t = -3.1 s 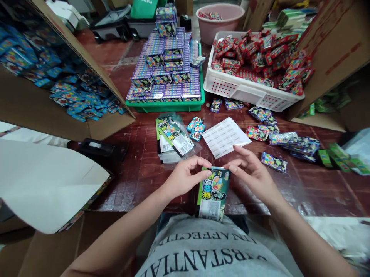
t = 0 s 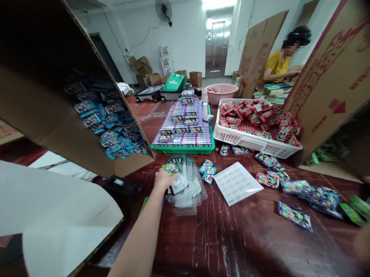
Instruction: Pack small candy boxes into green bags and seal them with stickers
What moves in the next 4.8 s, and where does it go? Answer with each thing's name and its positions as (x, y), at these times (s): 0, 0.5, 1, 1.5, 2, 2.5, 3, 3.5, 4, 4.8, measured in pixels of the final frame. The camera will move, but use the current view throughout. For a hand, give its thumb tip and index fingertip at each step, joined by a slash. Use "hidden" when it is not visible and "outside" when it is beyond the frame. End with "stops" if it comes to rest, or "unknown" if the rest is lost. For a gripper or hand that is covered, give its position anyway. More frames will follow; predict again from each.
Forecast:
green printed candy bag: (175, 175) (210, 212) (217, 238) (219, 221) (210, 219) (214, 212) stops
white sticker sheet: (238, 183) (238, 183) (238, 183) (238, 183) (238, 183) (236, 180) (242, 177) stops
blue candy box: hidden hidden hidden hidden hidden hidden (204, 158) (253, 217) (260, 225) (273, 228)
purple candy box: (295, 216) (295, 216) (295, 216) (295, 216) (295, 216) (295, 216) (297, 203) (292, 205) (308, 224) (296, 229)
left hand: (179, 175)/(167, 171) (211, 215)/(213, 195) (226, 259)/(227, 233) (223, 217)/(225, 209) (208, 206)/(208, 206) (207, 180)/(206, 165) (202, 162)/(201, 156) (257, 224)/(259, 196) (274, 260)/(268, 193) (273, 244)/(278, 204)

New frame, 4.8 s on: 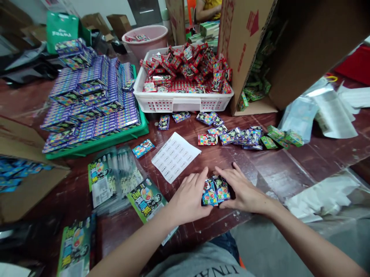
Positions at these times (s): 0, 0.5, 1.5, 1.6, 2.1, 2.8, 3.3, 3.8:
green printed candy bag: (150, 207) (156, 211) (176, 204) (175, 202) (177, 205) (181, 199) (191, 193) (192, 192)
blue candy box: (209, 192) (212, 191) (208, 201) (209, 199) (206, 203) hidden hidden hidden
purple candy box: (222, 189) (227, 195) (221, 206) (222, 204) (217, 204) (219, 184) (217, 187) hidden
left hand: (210, 205)/(211, 169) (154, 224)/(182, 202) (184, 216)/(191, 188) (183, 213)/(189, 185) (188, 218)/(194, 187) (191, 212)/(194, 182) (199, 205)/(200, 177) (208, 145)/(210, 130)
right hand: (220, 206)/(214, 168) (220, 203)/(218, 175) (216, 214)/(206, 187) (217, 212)/(208, 186) (218, 228)/(209, 181) (224, 202)/(218, 175) (221, 212)/(216, 178) (283, 137)/(287, 125)

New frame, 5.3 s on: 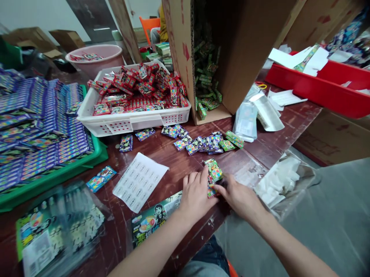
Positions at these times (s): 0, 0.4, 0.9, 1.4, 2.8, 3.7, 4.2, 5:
green printed candy bag: (158, 218) (158, 218) (163, 220) (159, 229) (146, 231) outside outside outside
red candy box: (209, 185) (204, 185) (203, 191) (192, 209) hidden hidden hidden hidden
green candy box: (214, 170) (214, 173) (216, 191) (202, 210) (164, 202) hidden hidden hidden
left hand: (217, 197)/(208, 167) (210, 201)/(201, 165) (193, 233)/(185, 184) (173, 243)/(172, 208) (162, 243)/(140, 214) (101, 262)/(102, 241) (84, 252)/(90, 236) (89, 258)/(93, 253)
right hand: (218, 184)/(224, 178) (220, 184)/(207, 164) (211, 204)/(199, 179) (200, 229)/(186, 200) (172, 230)/(168, 194) (118, 244)/(114, 230) (116, 236)/(110, 233) (99, 240)/(105, 243)

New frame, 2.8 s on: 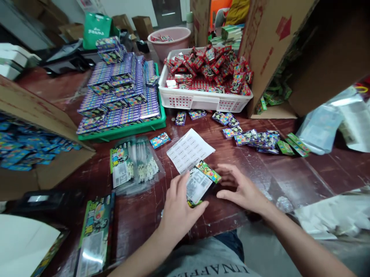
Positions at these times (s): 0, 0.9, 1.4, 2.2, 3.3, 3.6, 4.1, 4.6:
green printed candy bag: (194, 187) (170, 211) (165, 207) (161, 204) (163, 184) stops
white sticker sheet: (190, 150) (190, 150) (190, 150) (190, 150) (193, 151) (187, 152) (182, 152) (181, 149)
left hand: (202, 202)/(190, 172) (161, 192)/(161, 180) (151, 181)/(154, 173) (155, 186)/(155, 184) (185, 130)/(181, 136) (178, 131)/(176, 133) (174, 134)/(175, 137) (173, 131)/(175, 134)
right hand: (217, 195)/(216, 166) (175, 185)/(171, 176) (173, 180)/(168, 176) (165, 176)/(166, 181) (200, 130)/(203, 132) (191, 131)/(194, 138) (192, 130)/(194, 136) (195, 127)/(195, 130)

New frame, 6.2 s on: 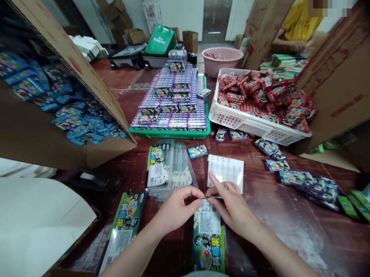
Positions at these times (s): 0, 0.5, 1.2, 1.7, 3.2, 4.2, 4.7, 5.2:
green printed candy bag: (209, 234) (199, 205) (225, 240) (211, 246) (206, 251) (133, 234) (100, 238) (106, 219)
green printed candy bag: (157, 165) (157, 165) (157, 165) (157, 165) (157, 165) (157, 165) (157, 165) (153, 152)
left hand: (203, 201)/(205, 201) (176, 185)/(169, 175) (211, 207)/(204, 188) (204, 210)/(204, 212) (201, 218)/(202, 217) (158, 246)/(134, 216) (146, 197)/(136, 182) (156, 160)/(148, 154)
right hand: (213, 198)/(210, 173) (259, 199)/(270, 182) (228, 208)/(239, 183) (227, 218)/(234, 191) (227, 213)/(222, 202) (139, 216)/(136, 209) unknown

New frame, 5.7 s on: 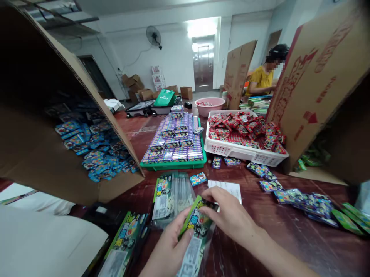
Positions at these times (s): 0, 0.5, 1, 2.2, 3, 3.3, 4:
green printed candy bag: (194, 235) (201, 235) (213, 220) (213, 220) (213, 220) hidden hidden
blue candy box: (198, 179) (198, 179) (198, 179) (198, 179) (273, 230) (275, 222) (275, 222)
purple candy box: (216, 162) (216, 162) (216, 162) (288, 229) (295, 231) stops
left hand: (194, 228)/(194, 206) (205, 230)/(207, 230) (184, 227)/(174, 208) (264, 228)/(249, 199) (267, 238)/(276, 209) (262, 146)/(264, 138) (323, 204)/(310, 199)
right hand: (202, 208)/(200, 200) (219, 209)/(216, 209) (224, 190)/(223, 187) (297, 253)/(284, 208) (321, 190)/(318, 165) (279, 143)/(273, 142) (347, 216)/(332, 188)

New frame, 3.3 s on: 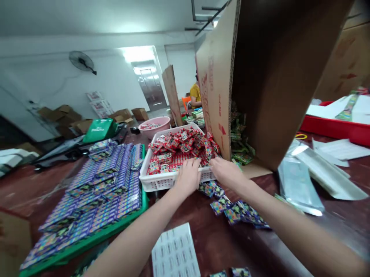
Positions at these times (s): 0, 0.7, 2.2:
red candy box: hidden (265, 251) outside
left hand: (200, 174)/(201, 163) (261, 236)/(253, 227) outside
right hand: (211, 168)/(209, 166) (285, 226)/(266, 199) outside/(253, 272)

